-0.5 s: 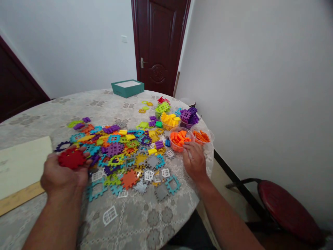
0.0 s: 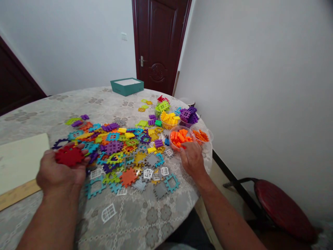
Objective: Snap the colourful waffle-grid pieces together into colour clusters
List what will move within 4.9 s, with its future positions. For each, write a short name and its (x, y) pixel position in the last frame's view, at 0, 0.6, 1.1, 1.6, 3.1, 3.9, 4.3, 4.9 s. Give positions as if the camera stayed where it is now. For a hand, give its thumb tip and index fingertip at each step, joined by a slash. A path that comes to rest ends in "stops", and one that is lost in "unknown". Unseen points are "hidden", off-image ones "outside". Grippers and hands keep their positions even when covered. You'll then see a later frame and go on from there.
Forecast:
stack of red and orange waffle pieces: (70, 155) (70, 155) (69, 157) (71, 157) (104, 154) (48, 162) (45, 162) (30, 169)
solid orange waffle piece: (128, 177) (128, 177) (128, 177) (125, 182) (141, 147) (145, 150) hidden hidden
left hand: (57, 151)/(72, 145) (50, 152)/(72, 145) (47, 152)/(70, 146) (50, 150)/(73, 145) (100, 159)/(110, 145) (40, 163)/(42, 156) (37, 163)/(37, 157) (20, 171)/(23, 166)
right hand: (181, 149)/(180, 146) (182, 148)/(181, 146) (178, 152)/(175, 148) (130, 185)/(122, 182) (146, 152)/(141, 143) (140, 151)/(136, 149) (124, 135)/(123, 131) (109, 144)/(112, 137)

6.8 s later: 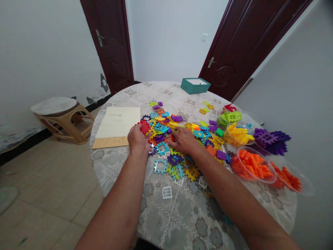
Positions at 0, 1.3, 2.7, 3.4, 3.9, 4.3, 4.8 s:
stack of red and orange waffle pieces: (144, 127) (169, 134) (164, 134) (162, 131) (156, 128) (166, 131) (176, 138)
solid orange waffle piece: hidden hidden hidden hidden (200, 148) (199, 146) (195, 142)
orange perforated waffle piece: (170, 140) (170, 132) (165, 132) (163, 130) (157, 127) (166, 131) (176, 137)
left hand: (142, 125)/(141, 124) (172, 132)/(170, 127) (165, 136)/(162, 130) (162, 134)/(161, 126) (156, 131)/(154, 124) (166, 134)/(164, 125) (173, 142)/(177, 131)
right hand: (169, 143)/(171, 135) (185, 129)/(180, 123) (197, 164)/(190, 150) (196, 149)/(190, 140) (205, 158)/(203, 152) (203, 150)/(203, 145) (198, 149)/(198, 138)

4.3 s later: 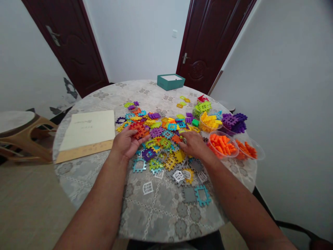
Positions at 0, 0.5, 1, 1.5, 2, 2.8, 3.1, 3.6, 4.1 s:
stack of red and orange waffle pieces: (139, 131) (149, 135) (156, 140) (156, 141) (140, 131) (137, 132) (128, 131) (121, 131) (123, 130)
solid orange waffle piece: (176, 139) (169, 136) (162, 141) (158, 141) (142, 131) (138, 132) (129, 130) (122, 130) (123, 130)
orange perforated waffle piece: (139, 130) (149, 134) (155, 139) hidden hidden hidden hidden hidden hidden
left hand: (139, 133)/(136, 125) (146, 139)/(150, 129) (154, 144)/(159, 132) (159, 145)/(163, 133) (141, 134)/(140, 126) (138, 134)/(134, 128) (128, 133)/(124, 126) (122, 133)/(116, 127) (124, 132)/(119, 128)
right hand: (180, 142)/(180, 137) (173, 142)/(171, 132) (168, 147)/(163, 137) (166, 148)/(159, 136) (180, 142)/(177, 141) (176, 138)/(173, 127) (171, 133)/(169, 123) (178, 139)/(173, 132) (168, 136)/(167, 129)

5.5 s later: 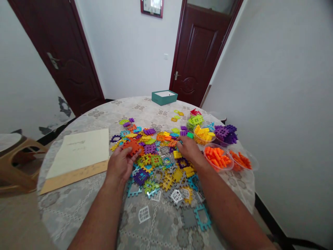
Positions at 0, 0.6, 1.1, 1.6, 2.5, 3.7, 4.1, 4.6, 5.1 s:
stack of red and orange waffle pieces: (132, 148) (137, 147) (159, 156) (161, 157) (159, 158) (159, 158) (162, 158) (146, 149) (134, 148)
solid orange waffle piece: (133, 147) (138, 146) (160, 155) (167, 157) (166, 159) (165, 158) (165, 159) (147, 148) (135, 147)
left hand: (133, 148)/(128, 146) (139, 147)/(137, 146) (160, 156)/(158, 150) (162, 160)/(163, 155) (163, 161)/(163, 157) (161, 161)/(162, 157) (163, 160)/(164, 155) (149, 150)/(148, 149) (136, 148)/(133, 146)
right hand: (179, 143)/(177, 140) (175, 131)/(171, 131) (163, 158)/(163, 146) (169, 158)/(166, 149) (168, 160)/(164, 152) (167, 159)/(164, 153) (167, 161)/(165, 152) (172, 147)/(170, 139) (174, 147)/(174, 143)

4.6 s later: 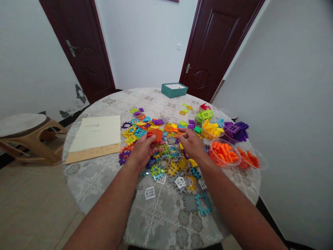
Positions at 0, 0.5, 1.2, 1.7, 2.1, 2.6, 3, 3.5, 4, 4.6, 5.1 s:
stack of red and orange waffle pieces: (155, 136) (143, 134) (151, 141) (141, 136) (140, 137) (136, 136) (140, 137) (147, 140) (142, 138) (144, 138) (148, 140)
solid orange waffle piece: (156, 135) (144, 133) hidden hidden hidden hidden hidden hidden hidden hidden hidden
orange perforated waffle piece: hidden (180, 138) (151, 140) (142, 136) (140, 136) (135, 135) (140, 137) hidden hidden hidden hidden
solid orange waffle piece: hidden hidden hidden hidden hidden (165, 145) (171, 137) (149, 140) (142, 138) (144, 138) hidden
bright orange lattice piece: (171, 128) (171, 128) (171, 128) (171, 128) (171, 128) (171, 128) (171, 128) (171, 128) (169, 128) (172, 123) (153, 137)
left hand: (157, 137)/(156, 136) (145, 134)/(142, 132) (150, 133)/(152, 132) (144, 135)/(140, 132) (135, 131)/(137, 130) (128, 131)/(134, 130) (133, 130)/(141, 130) (148, 133)/(148, 132) (141, 135)/(141, 132) (143, 136)/(143, 132) (145, 131)/(148, 131)
right hand: (179, 137)/(177, 129) (180, 138)/(180, 134) (156, 147)/(152, 131) (167, 150)/(164, 148) (172, 143)/(170, 137) (168, 147)/(167, 146) (174, 134)/(175, 141) (152, 135)/(152, 134) (175, 130)/(171, 126) (175, 124)/(173, 123) (159, 134)/(160, 133)

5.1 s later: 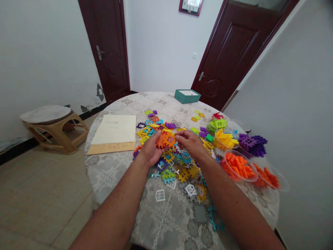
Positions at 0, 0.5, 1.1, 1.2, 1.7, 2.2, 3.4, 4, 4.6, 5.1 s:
stack of red and orange waffle pieces: (163, 141) (158, 138) (152, 136) (151, 136) (150, 136) (151, 137) (155, 138) (152, 136) (133, 133) (117, 133)
bright orange lattice piece: (169, 140) (160, 137) (152, 136) (151, 135) (150, 136) (150, 137) hidden hidden hidden hidden
solid orange waffle piece: hidden hidden (162, 140) (162, 140) (162, 140) (162, 140) (158, 141) (154, 138) (136, 134) (123, 134)
left hand: (162, 132)/(164, 133) (162, 136)/(160, 133) (149, 128)/(148, 129) (147, 127)/(148, 129) (145, 127)/(148, 129) (142, 127)/(150, 129) (150, 131)/(156, 128) (153, 133)/(150, 130) (135, 130)/(131, 129) (121, 131)/(115, 130)
right hand: (175, 137)/(175, 136) (181, 130)/(178, 129) (178, 138)/(174, 133) (177, 137)/(173, 133) (166, 132)/(168, 130) (173, 134)/(171, 133) (163, 148)/(162, 138) (177, 149)/(175, 148) (180, 143)/(178, 141) (147, 143)/(145, 136)

